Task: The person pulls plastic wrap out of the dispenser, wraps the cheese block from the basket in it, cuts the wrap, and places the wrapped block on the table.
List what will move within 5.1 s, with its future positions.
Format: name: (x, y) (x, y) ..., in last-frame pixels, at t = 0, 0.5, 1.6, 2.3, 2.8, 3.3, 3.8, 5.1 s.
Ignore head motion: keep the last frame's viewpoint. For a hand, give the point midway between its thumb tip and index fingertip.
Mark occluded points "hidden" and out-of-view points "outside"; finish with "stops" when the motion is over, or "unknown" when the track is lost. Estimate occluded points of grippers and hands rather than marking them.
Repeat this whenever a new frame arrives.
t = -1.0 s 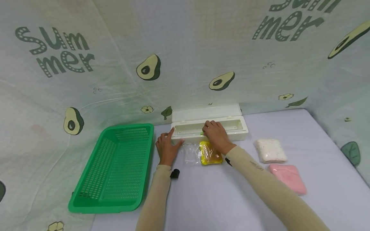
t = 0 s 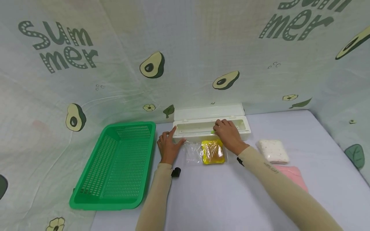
yellow cheese block: (213, 152) (213, 152) (213, 152) (214, 153) (216, 155) (218, 158) (216, 158) (213, 165)
clear plastic wrap sheet: (213, 153) (213, 153) (213, 153) (212, 153) (214, 156) (216, 158) (216, 158) (215, 171)
green slide cutter: (214, 132) (232, 131) (246, 130) stops
left hand: (181, 133) (181, 134) (181, 134) (188, 145) (187, 154) (188, 159) (213, 159) (211, 181)
right hand: (218, 132) (237, 132) (249, 131) (232, 137) (238, 145) (240, 152) (218, 154) (228, 186)

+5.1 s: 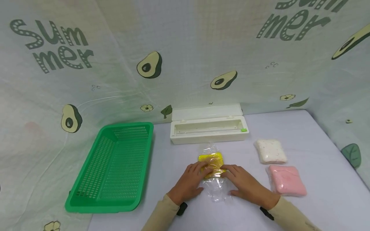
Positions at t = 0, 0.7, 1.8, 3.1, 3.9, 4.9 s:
clear plastic wrap sheet: (213, 171) (212, 163) (212, 161) (212, 162) (213, 171) (213, 172)
left hand: (209, 181) (210, 170) (209, 174) (206, 157) (211, 168) (212, 180)
right hand: (227, 186) (222, 167) (219, 174) (220, 156) (223, 167) (222, 175)

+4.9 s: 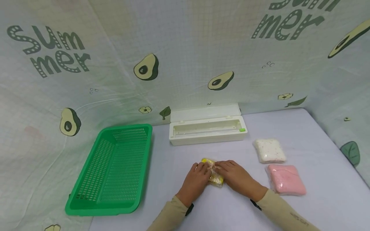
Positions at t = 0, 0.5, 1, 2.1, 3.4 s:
yellow cheese block: (212, 173) (213, 172) (217, 174) (225, 169) (235, 155)
clear plastic wrap sheet: (212, 173) (213, 172) (217, 174) (225, 169) (235, 155)
left hand: (211, 180) (211, 179) (214, 179) (219, 174) (232, 159)
right hand: (221, 175) (220, 176) (220, 166) (233, 173) (242, 159)

